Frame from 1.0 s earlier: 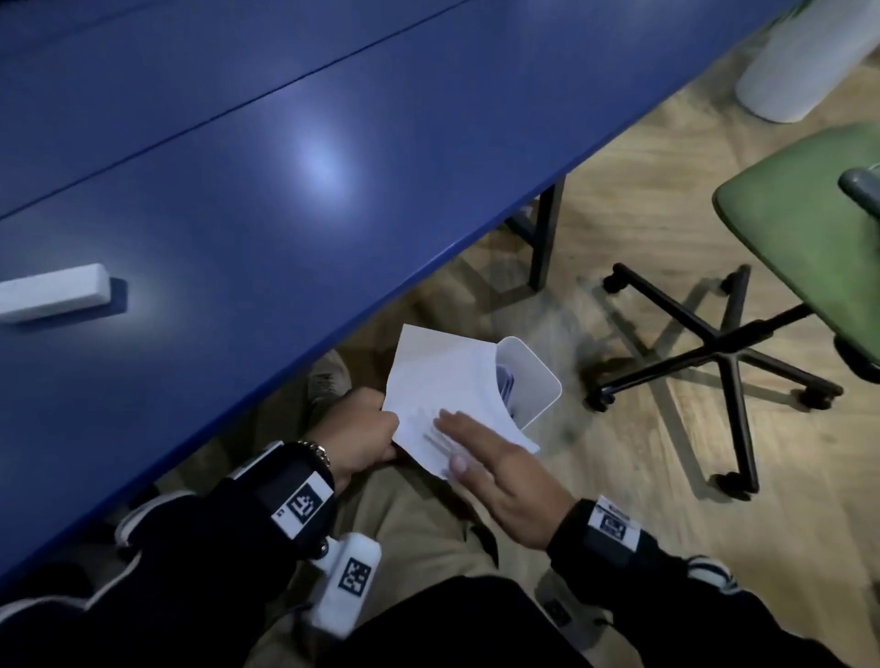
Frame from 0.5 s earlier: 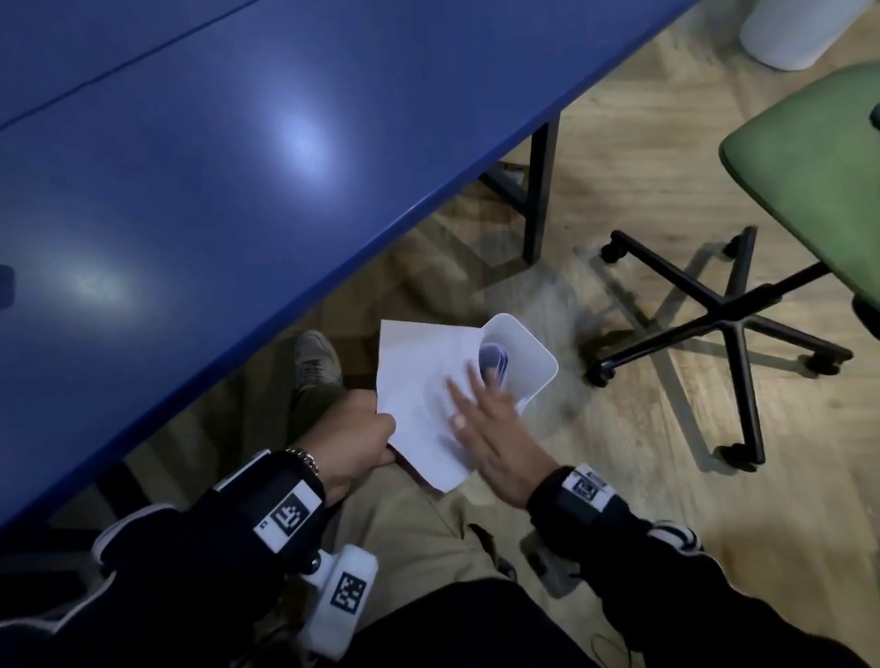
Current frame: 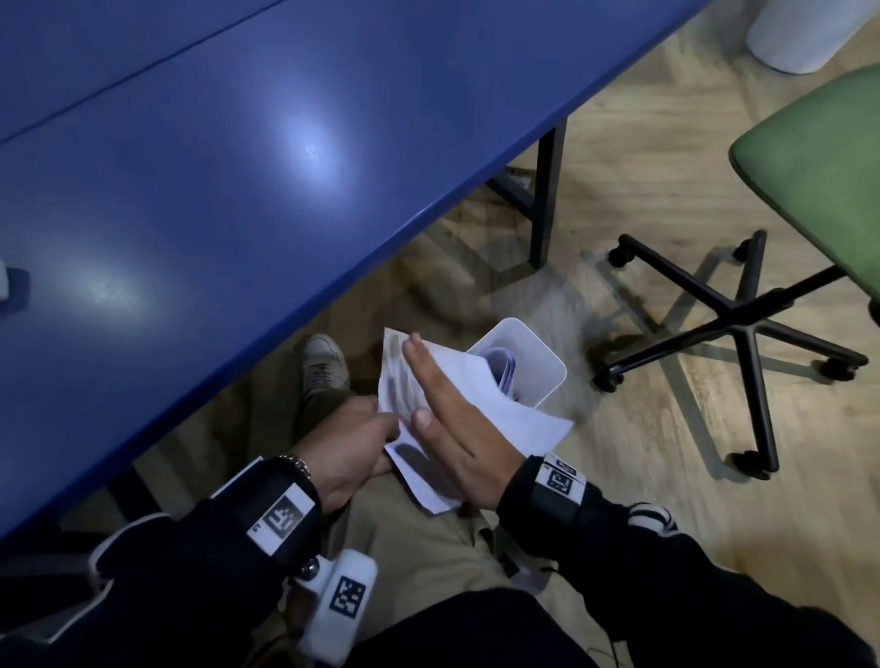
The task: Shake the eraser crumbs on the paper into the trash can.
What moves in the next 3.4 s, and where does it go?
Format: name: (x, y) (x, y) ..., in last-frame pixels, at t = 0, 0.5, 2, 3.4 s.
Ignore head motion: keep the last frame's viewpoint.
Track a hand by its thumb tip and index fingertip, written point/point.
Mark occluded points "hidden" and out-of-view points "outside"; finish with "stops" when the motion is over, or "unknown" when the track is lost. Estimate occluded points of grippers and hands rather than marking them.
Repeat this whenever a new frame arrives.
white sheet of paper: (463, 404) (431, 414) (402, 443) (437, 448)
left hand: (391, 438)/(425, 411) (361, 426)/(383, 415) (358, 435)/(377, 416) (424, 443)/(405, 439)
right hand: (419, 405)/(416, 346) (503, 382)/(505, 377) (485, 403)/(481, 404) (499, 353)/(493, 281)

